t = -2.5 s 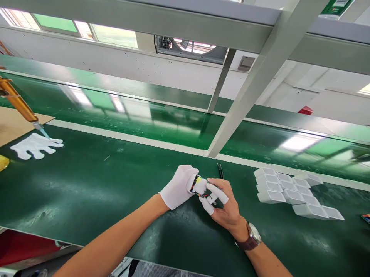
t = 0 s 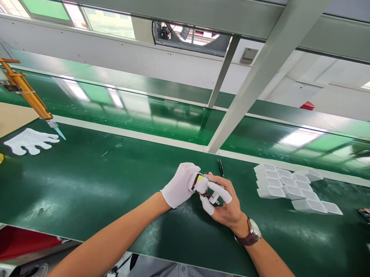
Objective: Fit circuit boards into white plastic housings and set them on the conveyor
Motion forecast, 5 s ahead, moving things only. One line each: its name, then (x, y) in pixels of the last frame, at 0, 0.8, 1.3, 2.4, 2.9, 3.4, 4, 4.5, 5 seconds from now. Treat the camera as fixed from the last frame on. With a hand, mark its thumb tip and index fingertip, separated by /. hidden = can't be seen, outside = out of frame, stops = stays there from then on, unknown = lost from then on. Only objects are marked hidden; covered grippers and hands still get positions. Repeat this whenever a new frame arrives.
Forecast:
circuit board with wired white cap: (203, 186) (202, 186) (202, 185) (202, 186) (196, 181) (194, 174) (194, 179) (194, 175) (196, 187)
left hand: (196, 183)/(199, 170) (196, 182)/(199, 170) (194, 181)/(198, 169) (194, 184)/(201, 170) (199, 190)/(201, 176) (193, 183)/(196, 168) (192, 190)/(194, 178) (194, 186)/(198, 170) (198, 178)/(201, 176)
right hand: (206, 196)/(210, 183) (206, 194)/(209, 182) (205, 194)/(206, 181) (203, 194)/(205, 178) (213, 184)/(207, 174) (202, 188)/(197, 177) (202, 189)/(197, 178) (202, 188)/(197, 179) (213, 184)/(212, 173)

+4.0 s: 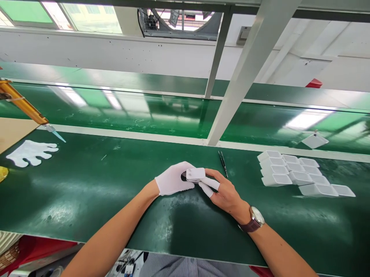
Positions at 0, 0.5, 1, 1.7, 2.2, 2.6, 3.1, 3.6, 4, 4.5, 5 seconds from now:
circuit board with wired white cap: (195, 175) (194, 171) (197, 182) (202, 181) (203, 179) (201, 179) (200, 179) (200, 179) (201, 180) (201, 184) (195, 176)
left hand: (193, 185)/(195, 173) (194, 181)/(197, 165) (199, 173)/(202, 170) (193, 174)/(198, 166) (191, 171)/(195, 164) (193, 172)/(197, 166) (194, 173)/(197, 169) (194, 173)/(197, 168) (194, 173)/(197, 169) (197, 175)/(200, 174) (200, 181)/(202, 169)
right hand: (204, 184)/(197, 174) (203, 183)/(197, 174) (214, 178)/(212, 168) (205, 186)/(202, 172) (208, 190)/(209, 178) (207, 190)/(207, 178) (206, 189)/(205, 178) (205, 189)/(205, 178) (205, 189)/(204, 178) (202, 190)/(203, 177) (210, 178)/(202, 168)

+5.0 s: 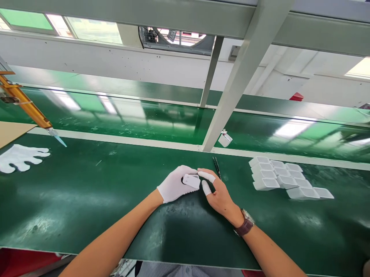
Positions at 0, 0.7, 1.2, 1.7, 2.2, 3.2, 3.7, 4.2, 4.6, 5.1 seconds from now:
circuit board with wired white cap: (191, 181) (186, 175) (187, 175) (186, 175) (187, 176) (187, 176) (188, 177) stops
left hand: (196, 186)/(197, 174) (189, 179)/(190, 169) (194, 180)/(195, 171) (188, 182)/(191, 175) (189, 179)/(192, 175) (191, 181)/(193, 172) (193, 186)/(193, 172) (196, 186)/(195, 174) stops
right hand: (205, 183)/(198, 173) (197, 188)/(189, 178) (197, 188)/(188, 178) (196, 186)/(187, 176) (196, 188)/(187, 179) (196, 189)/(187, 182) (199, 186)/(192, 176) (202, 187)/(199, 180) (201, 186)/(199, 180) (201, 187)/(195, 181)

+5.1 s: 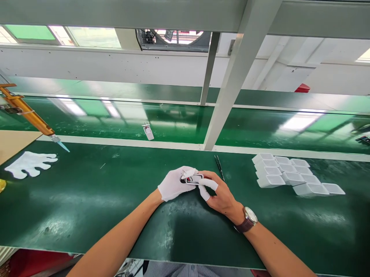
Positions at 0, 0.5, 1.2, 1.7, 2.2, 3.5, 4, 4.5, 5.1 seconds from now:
left hand: (198, 187)/(196, 174) (197, 191)/(197, 168) (200, 189)/(196, 177) (195, 183)/(194, 167) (191, 178)/(190, 163) (197, 186)/(196, 172) (197, 186)/(196, 173) (200, 188)/(197, 165) (203, 192)/(201, 171)
right hand: (202, 186)/(196, 181) (203, 186)/(198, 182) (201, 187)/(193, 180) (200, 186)/(193, 177) (200, 185)/(192, 178) (203, 187)/(199, 180) (202, 187)/(195, 178) (204, 175)/(200, 173) (200, 179)/(193, 178)

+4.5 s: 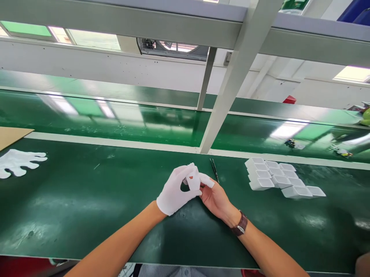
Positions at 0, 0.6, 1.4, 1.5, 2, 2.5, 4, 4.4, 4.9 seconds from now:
circuit board with wired white cap: (191, 176) (184, 178) (187, 168) (187, 172) (168, 140) (157, 129) (101, 122) stops
white plastic housing: (194, 181) (185, 183) (186, 176) (188, 179) (172, 144) (160, 132) (109, 126) stops
circuit board with wired white cap: (293, 144) (293, 144) (293, 144) (293, 144) (293, 144) (293, 144) (242, 136) (233, 138) (199, 185)
left hand: (195, 190)/(194, 167) (199, 194)/(197, 173) (192, 183)/(194, 168) (193, 183)/(192, 174) (172, 146)/(168, 145) (160, 137)/(156, 135) (176, 152)/(176, 153) (176, 152)/(176, 153) (188, 169)/(189, 168)
right hand: (200, 177)/(197, 175) (196, 180)/(189, 179) (200, 180)/(198, 174) (199, 182)/(194, 175) (192, 191)/(187, 180) (193, 191)/(187, 181) (240, 138)/(243, 136) (233, 143)/(235, 138) (204, 193)/(201, 183)

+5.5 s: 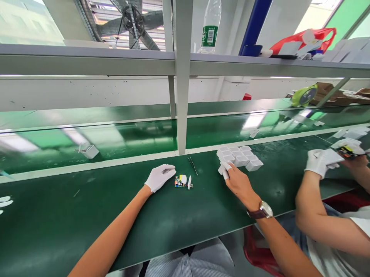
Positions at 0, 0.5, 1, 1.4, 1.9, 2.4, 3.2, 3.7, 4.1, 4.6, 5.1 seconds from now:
circuit board with wired white cap: (183, 182) (183, 182) (183, 182) (180, 181) (175, 173) (173, 178) (172, 179) (172, 179) (173, 179) (173, 178) hidden
white plastic housing: (225, 169) (165, 173) (162, 175) (161, 176) (163, 177) (166, 179) (167, 181) (167, 181) (167, 182) (167, 182) hidden
left hand: (175, 172)/(175, 168) (172, 180)/(167, 166) (166, 181)/(163, 167) (163, 180)/(162, 167) (164, 180)/(164, 168) (168, 181)/(169, 171) (171, 181)/(170, 180) (172, 181)/(171, 179) (170, 182)/(170, 175) (171, 181)/(169, 171) unknown
right hand: (226, 172)/(220, 165) (175, 182)/(165, 174) (186, 188)/(179, 174) (188, 183)/(177, 172) (182, 179)/(176, 167) (180, 184)/(173, 171) (179, 184)/(172, 172) (179, 184)/(171, 171) (180, 186)/(172, 171) (179, 185)/(172, 172) (175, 186)/(174, 167)

